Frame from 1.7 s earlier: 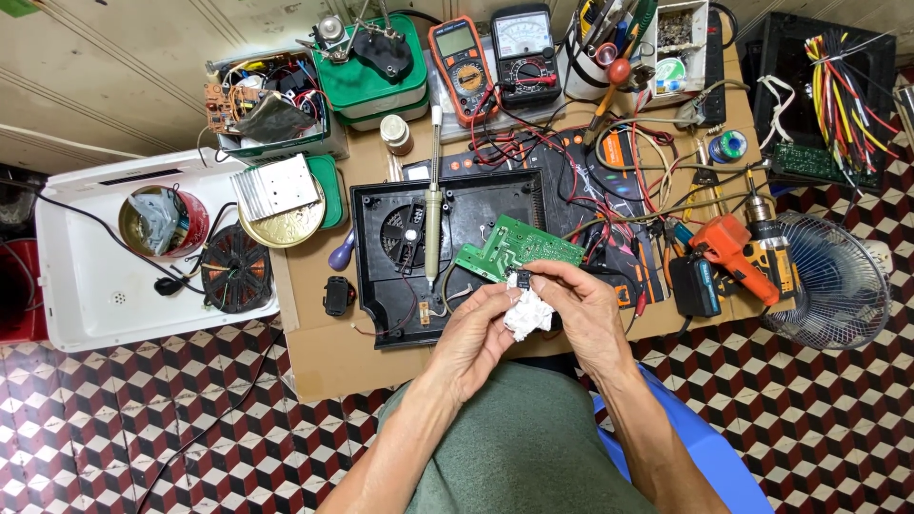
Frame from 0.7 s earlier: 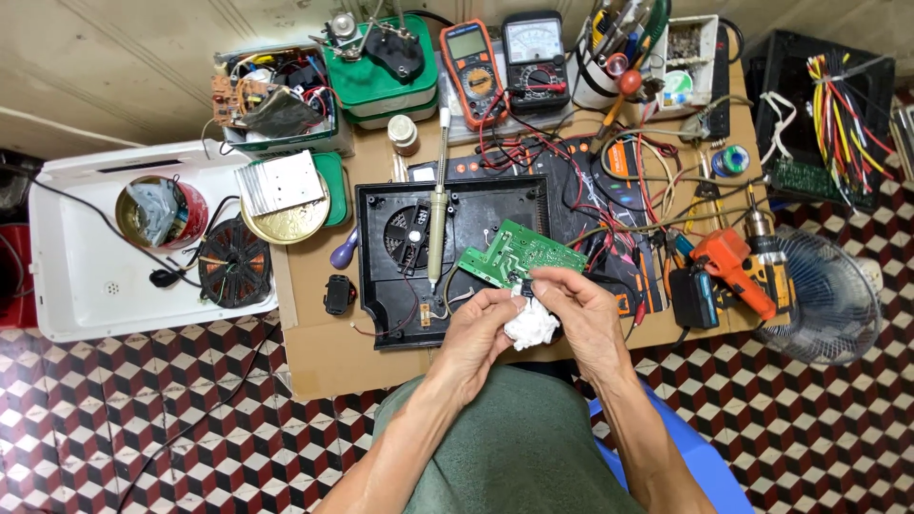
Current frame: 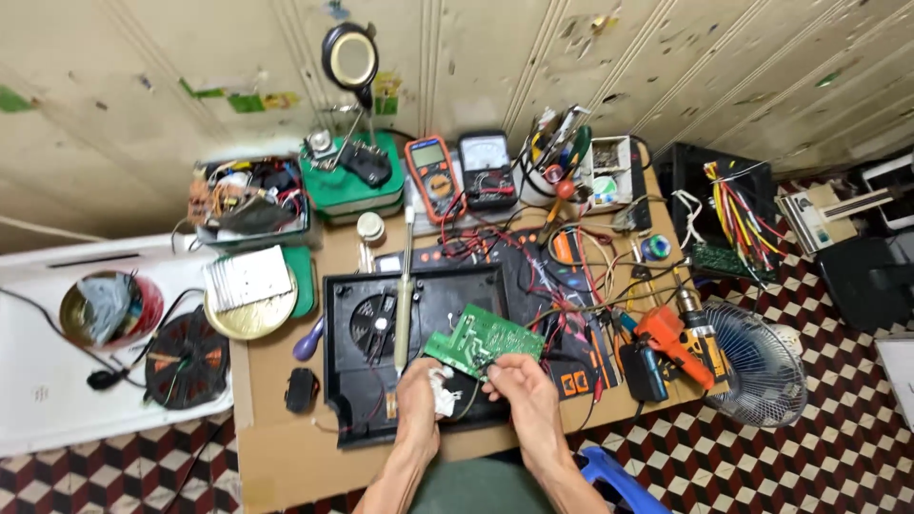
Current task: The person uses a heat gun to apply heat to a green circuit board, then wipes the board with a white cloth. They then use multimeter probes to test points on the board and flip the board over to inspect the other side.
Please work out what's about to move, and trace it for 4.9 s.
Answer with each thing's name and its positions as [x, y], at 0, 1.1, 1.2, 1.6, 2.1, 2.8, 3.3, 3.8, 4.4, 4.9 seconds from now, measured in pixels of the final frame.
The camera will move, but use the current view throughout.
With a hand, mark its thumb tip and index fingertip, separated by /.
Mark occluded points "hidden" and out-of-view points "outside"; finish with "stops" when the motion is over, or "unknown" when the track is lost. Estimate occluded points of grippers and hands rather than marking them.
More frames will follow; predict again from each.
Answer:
crumpled white cloth: [443, 393] [438, 302] stops
small black transistor: [486, 376] hidden hidden hidden hidden hidden hidden hidden [439, 322] [447, 341]
red multimeter probe: hidden hidden hidden hidden hidden [609, 261] [718, 258] [673, 295] [614, 342] [526, 362]
black multimeter probe: hidden hidden hidden hidden hidden hidden [715, 252] [654, 284] [578, 323] [513, 345]
left hand: [430, 367]/[443, 364] [431, 286]/[440, 289] [435, 267]/[432, 277] [436, 248]/[435, 257] [496, 287]/[489, 274] [441, 274]/[458, 283] [412, 288]/[427, 296] [409, 286]/[422, 304] [430, 331]/[431, 313] [444, 351]/[446, 327]
right hand: [496, 371]/[494, 364] [520, 296]/[515, 295] [524, 294]/[519, 295] [501, 249]/[503, 232] [483, 251]/[481, 254] [634, 239]/[607, 236] [779, 221]/[760, 223] unknown

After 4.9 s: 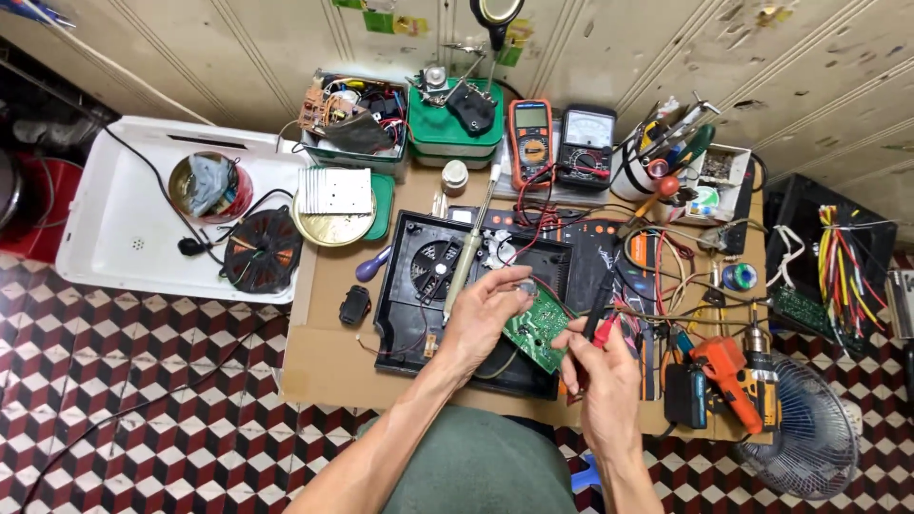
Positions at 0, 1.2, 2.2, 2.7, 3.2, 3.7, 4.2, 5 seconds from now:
small black transistor: [526, 287] hidden hidden [640, 230] hidden hidden hidden hidden
red multimeter probe: [604, 331] [652, 301] [643, 268] [662, 271] [650, 268] [642, 268] [636, 271] hidden
black multimeter probe: [596, 311] [639, 290] [631, 259] [630, 235] [617, 243] [613, 243] [608, 247] [592, 276]
left hand: [521, 296]/[528, 274] [595, 161]/[592, 157] [638, 211]/[635, 214] [636, 239]/[630, 228] [631, 247]/[626, 234] [630, 244]/[628, 237] [623, 250]/[621, 244] [590, 255]/[594, 257]
right hand: [582, 334]/[574, 324] [639, 295]/[619, 298] [636, 261]/[615, 262] [665, 235]/[646, 224] [651, 239]/[628, 232] [644, 239]/[620, 234] [638, 245]/[615, 239] [616, 281]/[608, 268]

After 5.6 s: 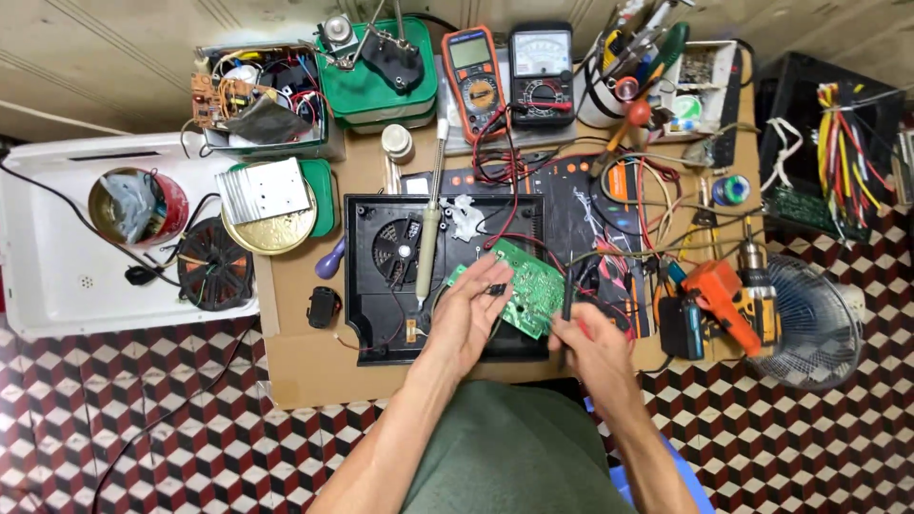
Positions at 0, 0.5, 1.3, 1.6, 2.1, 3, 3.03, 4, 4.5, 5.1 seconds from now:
small black transistor: [496, 288] [501, 304] [479, 254] [472, 260] [475, 261] [490, 264] [490, 264] [496, 268] [501, 274] [506, 279]
red multimeter probe: hidden [538, 309] [530, 368] [523, 364] [525, 359] [521, 352] [521, 352] [536, 344] [543, 339] [542, 338]
black multimeter probe: [567, 296] [534, 279] [504, 319] [497, 318] [500, 317] [502, 313] [501, 315] [506, 339] stops
left hand: [486, 281]/[496, 260] [491, 312]/[508, 283] [483, 268]/[482, 259] [476, 273]/[468, 262] [481, 274]/[474, 266] [490, 280]/[481, 259] [489, 280]/[483, 260] [497, 281]/[494, 261] [503, 286]/[499, 268] [505, 289]/[501, 275]
right hand: [561, 319]/[555, 328] [515, 302]/[522, 301] [506, 356]/[511, 320] [499, 353]/[504, 320] [502, 349]/[504, 319] [501, 344]/[505, 315] [501, 345]/[506, 316] [555, 322]/[548, 292] [541, 301]/[529, 282] [534, 298]/[523, 289]

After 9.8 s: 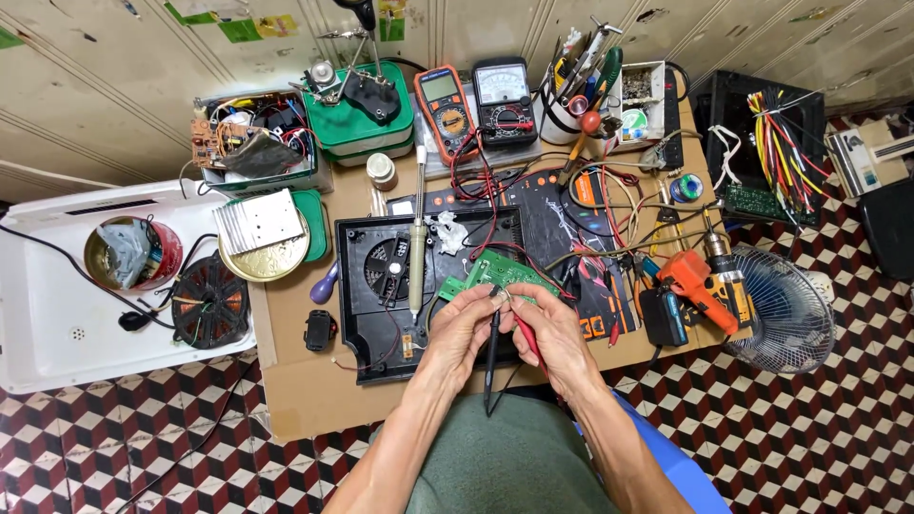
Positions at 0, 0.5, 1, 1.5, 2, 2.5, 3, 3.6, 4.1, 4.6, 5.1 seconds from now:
small black transistor: [496, 291] [496, 292] [502, 302] [508, 313] [510, 307] [510, 304] [510, 304] [506, 304] [507, 305] [506, 303] [501, 300]
red multimeter probe: [527, 337] [530, 339] [542, 299] [550, 292] [556, 298] [548, 305] [547, 307] [541, 310] [542, 311] [537, 354] [537, 351]
left hand: [492, 299]/[489, 289] [493, 299]/[490, 290] [497, 311]/[499, 300] [494, 312]/[501, 308] [497, 314]/[507, 307] [503, 313]/[506, 304] [502, 312]/[507, 305] [500, 311]/[504, 306] stops
right hand: [517, 300]/[506, 291] [517, 301]/[506, 293] [518, 298]/[516, 281] [525, 291]/[525, 291] [531, 290]/[528, 295] [523, 296]/[524, 301] [522, 297]/[525, 298] [518, 301]/[522, 298] [516, 303]/[521, 299] [528, 314]/[514, 302] [521, 313]/[507, 305]

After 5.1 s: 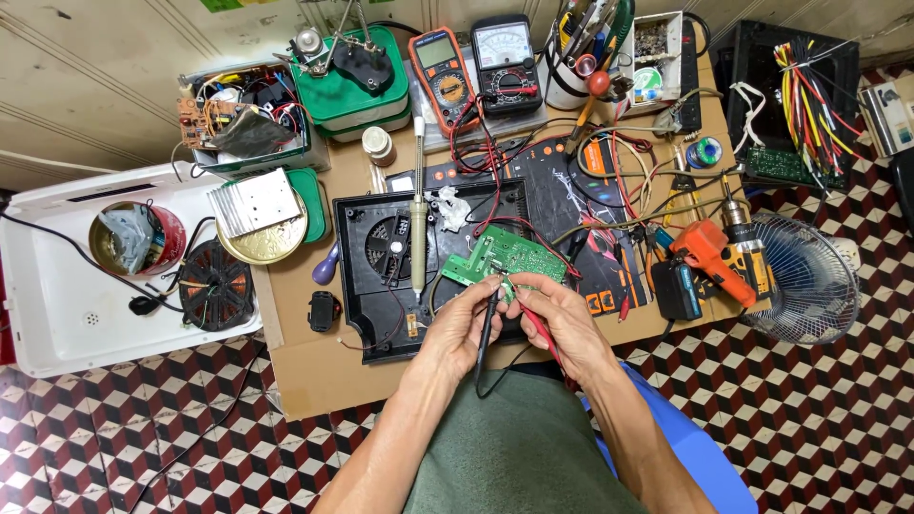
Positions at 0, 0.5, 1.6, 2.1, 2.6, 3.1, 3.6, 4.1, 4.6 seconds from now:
small black transistor: [503, 276] [502, 275] [505, 275] [507, 274] [505, 277] [509, 285] [529, 282] [575, 274] [606, 282]
red multimeter probe: [540, 328] [540, 326] [538, 323] [539, 323] [536, 323] [552, 292] [561, 298] [617, 331] [656, 320]
left hand: [492, 281]/[501, 277] [493, 281]/[501, 278] [493, 277]/[504, 283] [494, 275]/[502, 280] [495, 277]/[505, 281] [505, 289]/[507, 286] [521, 290]/[516, 283] [563, 291]/[552, 267] [604, 301]/[594, 281]
right hand: [522, 289]/[509, 281] [521, 289]/[513, 283] [520, 287]/[511, 281] [521, 285]/[513, 277] [523, 287]/[512, 282] [520, 287]/[525, 270] [535, 291]/[537, 280] [593, 271]/[583, 267] [629, 274]/[604, 271]

